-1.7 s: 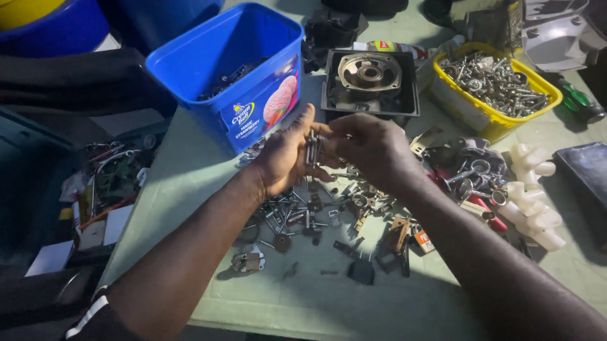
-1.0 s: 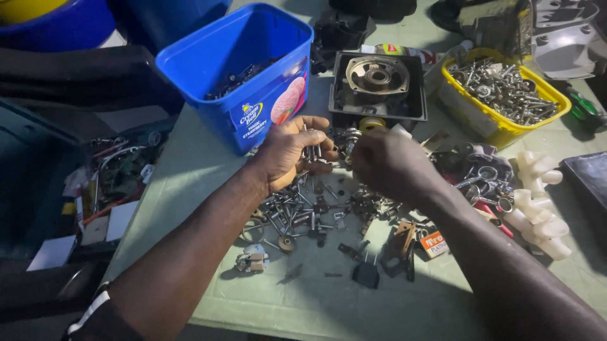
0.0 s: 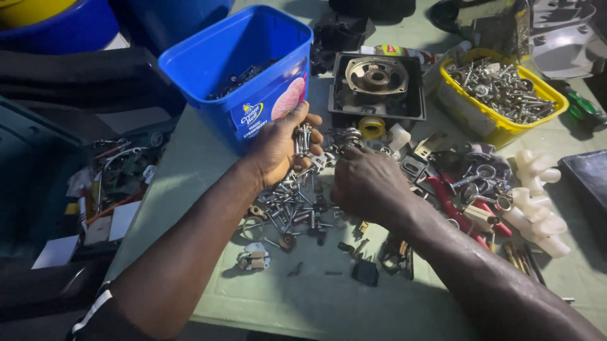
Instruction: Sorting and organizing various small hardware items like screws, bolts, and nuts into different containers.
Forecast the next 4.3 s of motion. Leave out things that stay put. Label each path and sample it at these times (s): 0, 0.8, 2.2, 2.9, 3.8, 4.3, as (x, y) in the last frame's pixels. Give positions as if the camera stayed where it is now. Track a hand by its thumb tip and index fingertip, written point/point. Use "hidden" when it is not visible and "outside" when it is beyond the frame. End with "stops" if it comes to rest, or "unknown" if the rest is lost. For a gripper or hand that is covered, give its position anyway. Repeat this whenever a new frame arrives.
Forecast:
bunch of silver bolts: (303, 140) (310, 145) (211, 35) hidden hidden hidden
left hand: (305, 101)/(318, 121) (322, 118)/(328, 124) (238, 30)/(240, 37) (255, 155)/(269, 149) (292, 184)/(295, 178) (286, 179)/(294, 172)
right hand: (329, 193)/(351, 193) (364, 125)/(355, 122) (397, 111)/(390, 107) (358, 142)/(350, 115) (313, 193)/(319, 189) (324, 180)/(324, 173)

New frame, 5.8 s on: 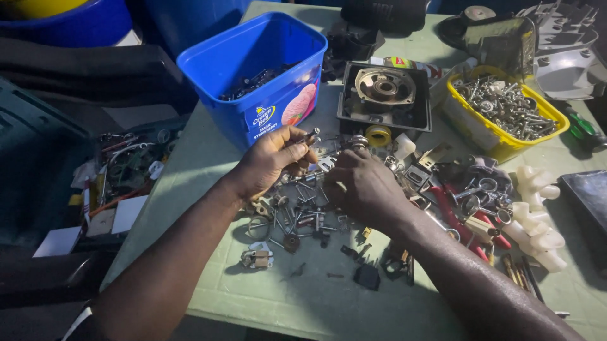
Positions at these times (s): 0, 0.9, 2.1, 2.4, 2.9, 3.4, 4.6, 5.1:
handful of metal bolts and screws: (305, 139) (291, 131) (313, 150) (321, 158) (293, 149) (306, 161) (306, 154) (286, 155)
left hand: (307, 146)/(311, 141) (302, 139)/(299, 139) (318, 157)/(330, 151) (322, 149)/(332, 151) (302, 141)/(308, 134) (318, 140)/(326, 152) (331, 148)/(324, 162) (299, 126)/(302, 142)
right hand: (322, 191)/(328, 191) (325, 191)/(339, 190) (349, 159)/(347, 152) (328, 170)/(331, 145) (331, 193)/(346, 193) (327, 167)/(323, 156) (328, 173)/(328, 167) (325, 204)/(324, 205)

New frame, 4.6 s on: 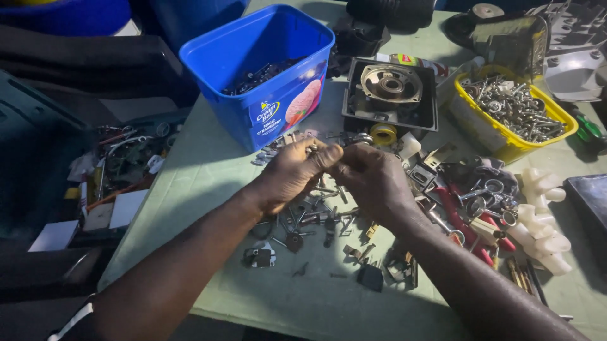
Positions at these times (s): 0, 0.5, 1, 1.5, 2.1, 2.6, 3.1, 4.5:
handful of metal bolts and screws: (312, 152) (291, 152) (303, 166) (297, 159) (294, 157) stops
left hand: (337, 147)/(329, 160) (305, 123)/(307, 140) (320, 139)/(324, 146) (312, 132)/(315, 148) (310, 133)/(312, 141) (308, 129)/(311, 139) (303, 121)/(307, 143) (306, 128)/(308, 143)
right hand: (333, 171)/(334, 165) (329, 203)/(328, 204) (344, 171)/(348, 172) (341, 203)/(336, 201) (344, 207)/(353, 215) (355, 186)/(361, 184) (364, 195)/(361, 194) (359, 221)/(360, 217)

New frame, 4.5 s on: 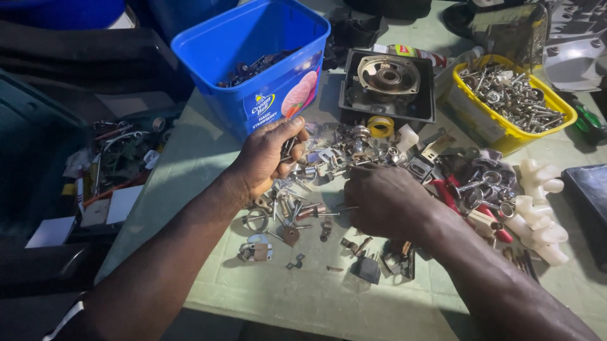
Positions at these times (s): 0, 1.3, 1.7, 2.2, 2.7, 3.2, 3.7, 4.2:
handful of metal bolts and screws: (288, 147) (284, 144) (293, 147) (291, 143) (228, 14) hidden hidden hidden
left hand: (301, 120)/(304, 135) (295, 122)/(294, 131) (311, 139)/(311, 138) (310, 134)/(313, 132) (261, 11)/(266, 13) (279, 54)/(275, 36) (271, 162)/(274, 163) (284, 168)/(282, 165)
right hand: (356, 213)/(357, 209) (384, 134)/(380, 120) (400, 167)/(398, 160) (406, 186)/(400, 175) (409, 175)/(421, 187) (387, 167)/(387, 164) (363, 170)/(362, 168) (366, 162)/(366, 161)

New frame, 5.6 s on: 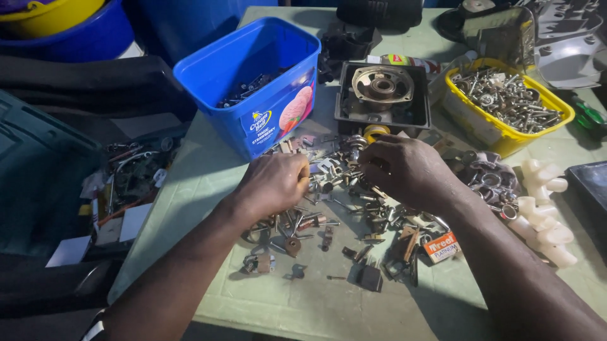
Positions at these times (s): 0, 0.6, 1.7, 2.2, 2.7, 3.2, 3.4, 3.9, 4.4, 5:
small bunch of long screws: hidden (302, 159) (315, 165) (288, 152) (330, 159) (306, 152) (301, 163) (308, 181) (297, 160) (284, 161)
left hand: (308, 177)/(299, 184) (304, 148)/(306, 151) (325, 152)/(334, 159) (299, 141)/(307, 134) (325, 158)/(331, 166) (318, 151)/(332, 156) (320, 159)/(324, 130) (321, 158)/(335, 170) (306, 155)/(322, 145) (293, 147)/(301, 138)
right hand: (362, 166)/(362, 161) (370, 162)/(372, 157) (344, 167)/(341, 154) (353, 212)/(355, 211) (332, 161)/(335, 164) (342, 200)/(340, 199) (334, 226)/(335, 218) (326, 180)/(326, 169) (326, 189)/(326, 183) (307, 207)/(319, 206)

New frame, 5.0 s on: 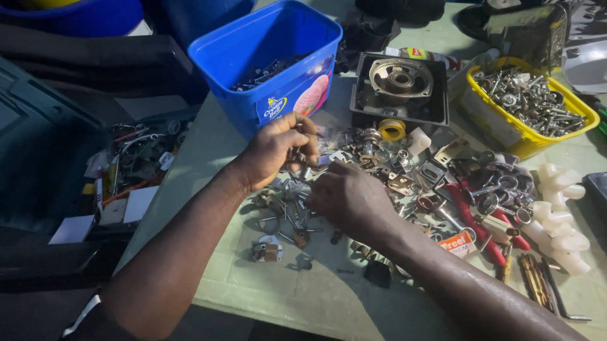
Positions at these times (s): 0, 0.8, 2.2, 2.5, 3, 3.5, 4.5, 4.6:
small bunch of long screws: (297, 152) (294, 145) (297, 155) (297, 146) (304, 150) (315, 166) (299, 148) (299, 150)
left hand: (308, 138)/(316, 129) (306, 116)/(303, 137) (316, 163)/(318, 168) (315, 141)/(320, 158) (329, 146)/(329, 163) (330, 174)/(342, 169) (309, 115)/(314, 138) (311, 114)/(316, 141)
right hand: (318, 200)/(330, 200) (335, 193)/(344, 193) (351, 200)/(364, 201) (357, 191)/(367, 193) (344, 198)/(361, 198) (357, 177)/(365, 176) (351, 176)/(344, 173) (349, 190)/(348, 187)

